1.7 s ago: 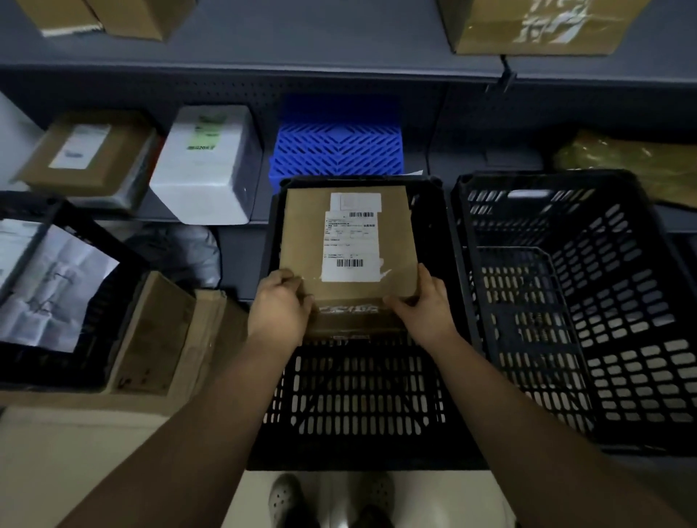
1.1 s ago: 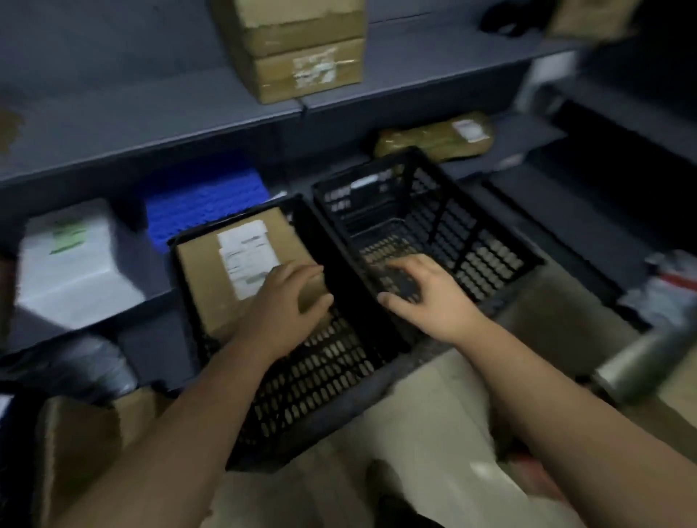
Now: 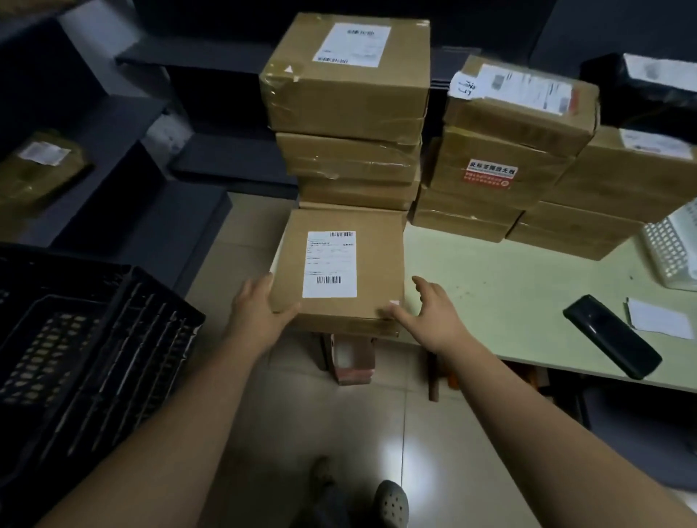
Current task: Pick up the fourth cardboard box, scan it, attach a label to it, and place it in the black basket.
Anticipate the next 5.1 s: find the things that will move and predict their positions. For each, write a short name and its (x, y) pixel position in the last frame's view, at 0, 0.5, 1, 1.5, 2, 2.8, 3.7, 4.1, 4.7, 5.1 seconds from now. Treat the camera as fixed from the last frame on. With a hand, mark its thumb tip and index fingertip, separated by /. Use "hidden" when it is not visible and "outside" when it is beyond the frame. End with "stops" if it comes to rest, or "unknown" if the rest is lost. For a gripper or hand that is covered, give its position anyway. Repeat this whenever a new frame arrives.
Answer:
flat cardboard box with white corner mark: (340, 269) (416, 280) (525, 276) (559, 276) (579, 278) stops
black handheld scanner: (612, 335) (612, 335) (612, 335) (600, 327) (626, 305) (605, 325) (620, 336) stops
white adhesive label: (659, 318) (659, 318) (659, 318) (659, 318) (659, 318) (659, 318) (666, 325) (664, 320) (668, 273) (632, 234)
left hand: (299, 303)/(270, 272) (362, 330)/(348, 294) (459, 320)/(444, 289) (468, 322)/(455, 296) (490, 326)/(468, 295) (540, 317)/(522, 293) (579, 302)/(564, 280) (584, 301)/(568, 281) (611, 267)/(592, 247) (620, 215)/(615, 224)
right hand: (387, 304)/(414, 276) (458, 334)/(468, 308) (581, 320)/(586, 305) (603, 346)/(611, 317) (648, 327)/(625, 283) (610, 346)/(613, 314) outside/(696, 325) (692, 326)/outside outside (664, 235)/(683, 238)

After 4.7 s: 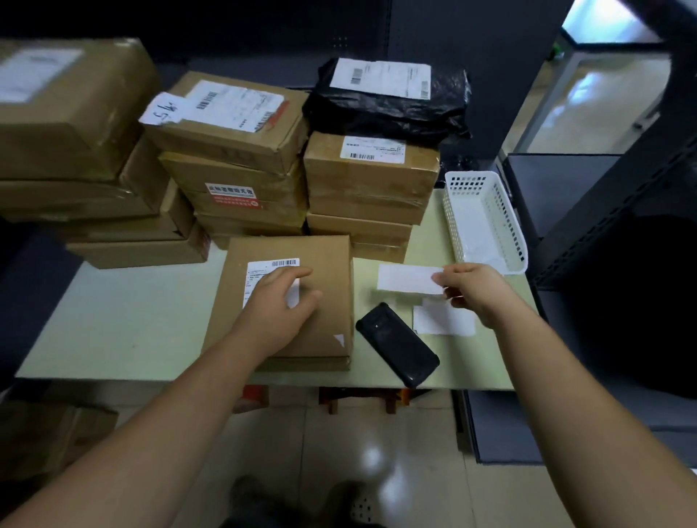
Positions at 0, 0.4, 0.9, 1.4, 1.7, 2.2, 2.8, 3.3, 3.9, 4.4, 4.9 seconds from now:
white adhesive label: (411, 279) (302, 256) (267, 228) (276, 202) (292, 205) (300, 196) (297, 205) (292, 204) (304, 199) (319, 202) (360, 168)
left hand: (317, 288)/(311, 266) (274, 241)/(284, 248) (234, 214)/(227, 207) (289, 229)/(282, 197) (293, 210)/(296, 180) (302, 201)/(311, 179) (300, 206)/(314, 184) (297, 202)/(308, 182) (310, 203)/(320, 183) (327, 202)/(338, 183) (332, 212)/(335, 201)
right hand: (434, 280)/(435, 279) (327, 255)/(334, 257) (295, 230)/(297, 223) (297, 212)/(292, 212) (310, 208)/(296, 206) (329, 197)/(309, 191) (318, 208)/(307, 205) (312, 208)/(300, 205) (322, 200)/(313, 203) (340, 202)/(333, 204) (346, 209)/(336, 213)

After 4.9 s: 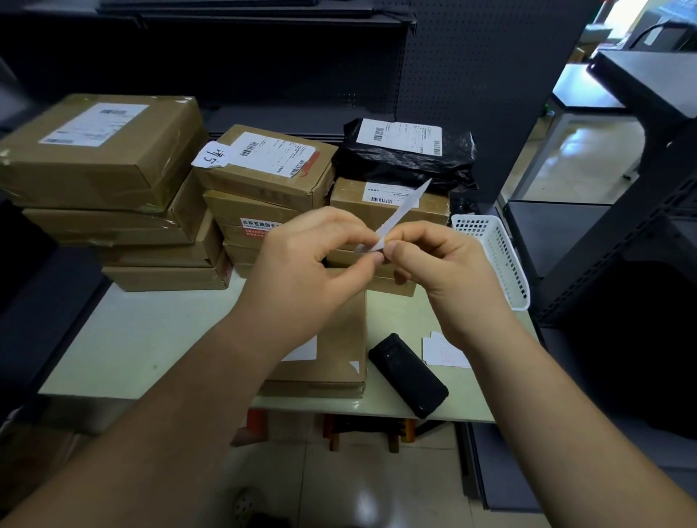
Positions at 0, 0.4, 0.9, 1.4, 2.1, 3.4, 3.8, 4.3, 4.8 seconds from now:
flat cardboard box with white corner mark: (325, 335) (325, 335) (325, 335) (325, 335) (325, 335) (325, 335) (325, 335) (325, 335) (294, 318)
white adhesive label: (396, 216) (385, 214) (382, 211) (470, 254) (415, 264) (332, 278) (331, 282) stops
translucent label backing paper: hidden hidden (404, 245) (490, 286) (493, 293) stops
left hand: (372, 250)/(375, 240) (361, 245)/(366, 242) (393, 228)/(404, 234) (444, 243)/(456, 251) (399, 261)/(410, 267) (299, 322)/(295, 304) (298, 324)/(294, 306) (321, 301)/(318, 277) (281, 316)/(270, 284)
right hand: (384, 247)/(378, 251) (370, 251)/(369, 255) (408, 233)/(403, 231) (512, 286)/(507, 286) (429, 271)/(424, 259) (346, 274)/(351, 276) (349, 276)/(362, 274) (350, 293)/(355, 281) (355, 308)/(371, 292)

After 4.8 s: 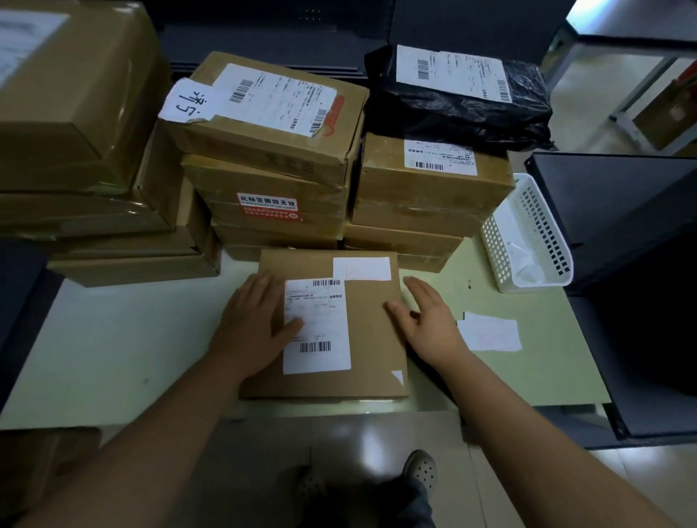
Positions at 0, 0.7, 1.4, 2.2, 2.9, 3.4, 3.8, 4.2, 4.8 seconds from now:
flat cardboard box with white corner mark: (327, 324) (332, 349) outside hidden hidden hidden hidden hidden hidden
white adhesive label: (362, 269) (370, 284) hidden hidden hidden hidden hidden hidden hidden
left hand: (303, 317)/(281, 274) (287, 436)/(240, 362) unknown
right hand: (391, 301)/(404, 277) (393, 428)/(403, 362) outside unknown

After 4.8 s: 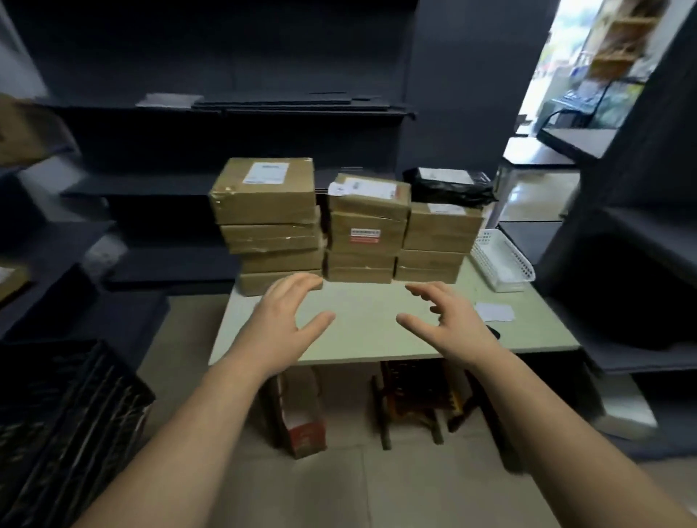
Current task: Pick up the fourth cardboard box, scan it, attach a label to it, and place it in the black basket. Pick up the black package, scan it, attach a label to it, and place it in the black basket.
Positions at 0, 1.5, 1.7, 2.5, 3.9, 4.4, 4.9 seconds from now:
black handheld scanner: (492, 332) (492, 332) (492, 332) (492, 332) (492, 332) (463, 321) (475, 306)
black plastic package: (449, 185) (463, 173) (461, 176) (465, 188) (397, 294) (394, 302) (412, 305)
left hand: (331, 308)/(321, 277) (447, 181)/(435, 169) (445, 182)/(428, 167) (448, 193)/(432, 181) (380, 302)/(367, 295) (379, 311)/(365, 298) (410, 322)/(387, 305)
right hand: (398, 314)/(402, 286) (483, 191)/(484, 182) (487, 182)/(492, 173) (491, 201)/(500, 187) (427, 304)/(430, 292) (465, 339)/(470, 319) (479, 319)/(480, 300)

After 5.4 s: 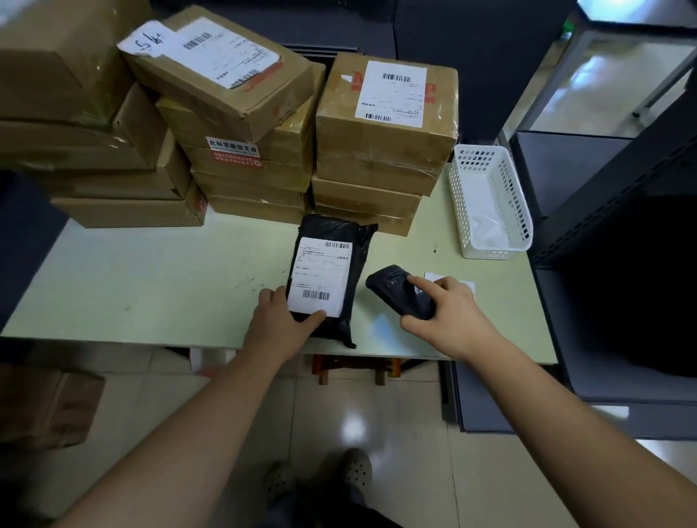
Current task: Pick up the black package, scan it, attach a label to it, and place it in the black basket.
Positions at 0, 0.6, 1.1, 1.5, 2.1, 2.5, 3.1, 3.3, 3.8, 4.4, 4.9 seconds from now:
black handheld scanner: (401, 293) (399, 311) (400, 304) (399, 313) stops
white adhesive label: (452, 285) (452, 285) (452, 285) (452, 285) (466, 292) (412, 248) (321, 213) (329, 201) (349, 185) (346, 167) (356, 159)
left hand: (322, 314)/(294, 295) (313, 322)/(294, 302) (325, 308)/(311, 281) (343, 292)/(329, 267) (351, 288)/(338, 266) (355, 251)/(347, 224) (304, 203)/(294, 172) (308, 195)/(303, 172) (351, 198)/(347, 177) (355, 158)/(358, 145) (354, 149)/(360, 143)
right hand: (404, 317)/(407, 274) (400, 332)/(392, 282) (393, 325)/(407, 288) (404, 304)/(421, 282) (483, 287)/(479, 286) (420, 251)/(420, 247) (353, 220)/(351, 213) (358, 216)/(366, 211) (368, 191)/(364, 191) (381, 182)/(352, 163) (372, 177)/(364, 162)

